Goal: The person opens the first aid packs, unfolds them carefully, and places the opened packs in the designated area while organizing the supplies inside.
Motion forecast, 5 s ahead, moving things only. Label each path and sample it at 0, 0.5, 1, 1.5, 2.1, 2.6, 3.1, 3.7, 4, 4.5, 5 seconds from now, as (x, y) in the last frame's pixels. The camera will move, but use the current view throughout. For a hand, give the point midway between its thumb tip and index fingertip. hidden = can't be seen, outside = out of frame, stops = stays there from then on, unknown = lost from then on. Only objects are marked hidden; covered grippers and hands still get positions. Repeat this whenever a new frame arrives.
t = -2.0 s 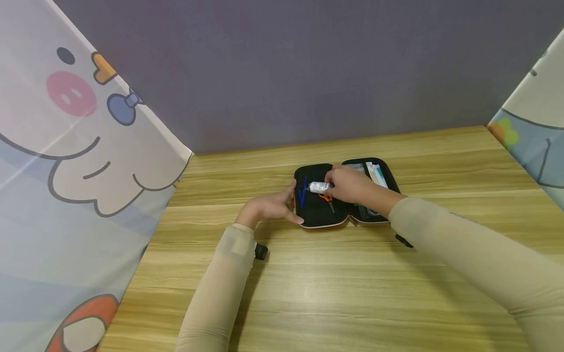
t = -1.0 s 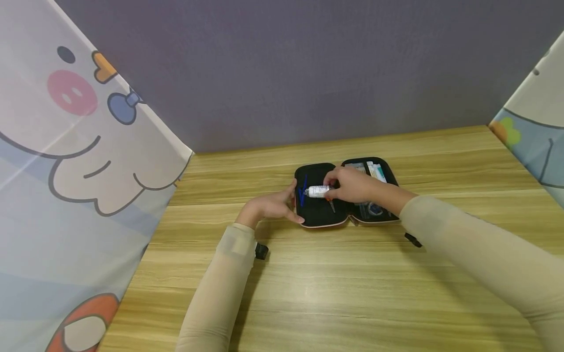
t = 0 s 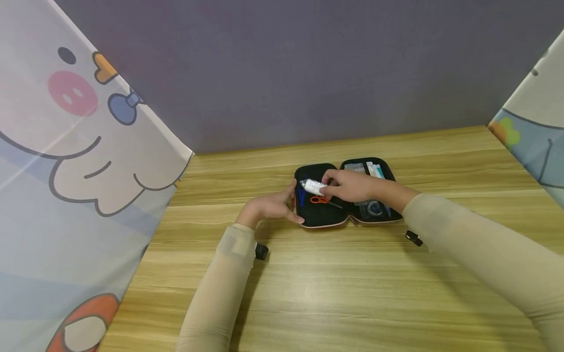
white bandage roll: (315, 187) (317, 193) (320, 196) (323, 194) (321, 196) (323, 200) (316, 195) (318, 195) (325, 194) (324, 195) (323, 202)
right hand: (322, 191) (324, 198) (329, 199) (331, 197) (328, 200) (330, 207) (324, 204) (317, 204) (322, 202) stops

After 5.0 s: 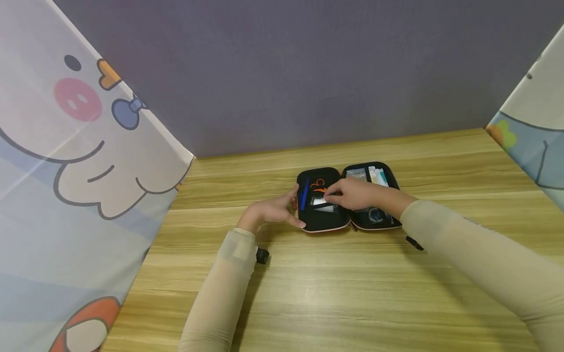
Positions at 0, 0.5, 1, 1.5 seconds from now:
white bandage roll: (323, 204) (325, 216) stops
right hand: (325, 202) (327, 215) (329, 216) (331, 219)

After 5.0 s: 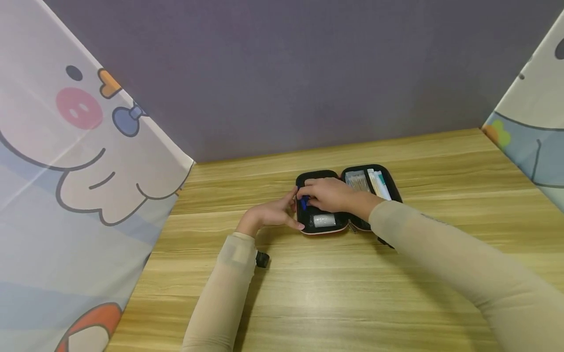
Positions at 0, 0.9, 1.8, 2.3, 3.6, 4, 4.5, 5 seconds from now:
blue plastic tweezers: (304, 202) (313, 199) (316, 194) (317, 191) (317, 190) (318, 188) (315, 185) (314, 184)
right hand: (302, 204) (325, 200) (331, 201) (331, 197) (331, 194) (333, 191) (325, 188) (321, 184)

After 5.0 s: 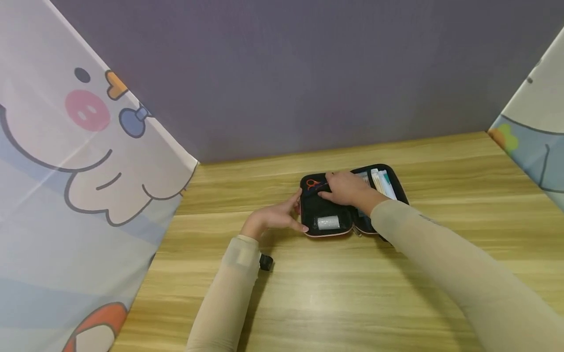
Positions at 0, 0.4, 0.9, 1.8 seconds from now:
right hand: (325, 188) (333, 184) (389, 185) (406, 201)

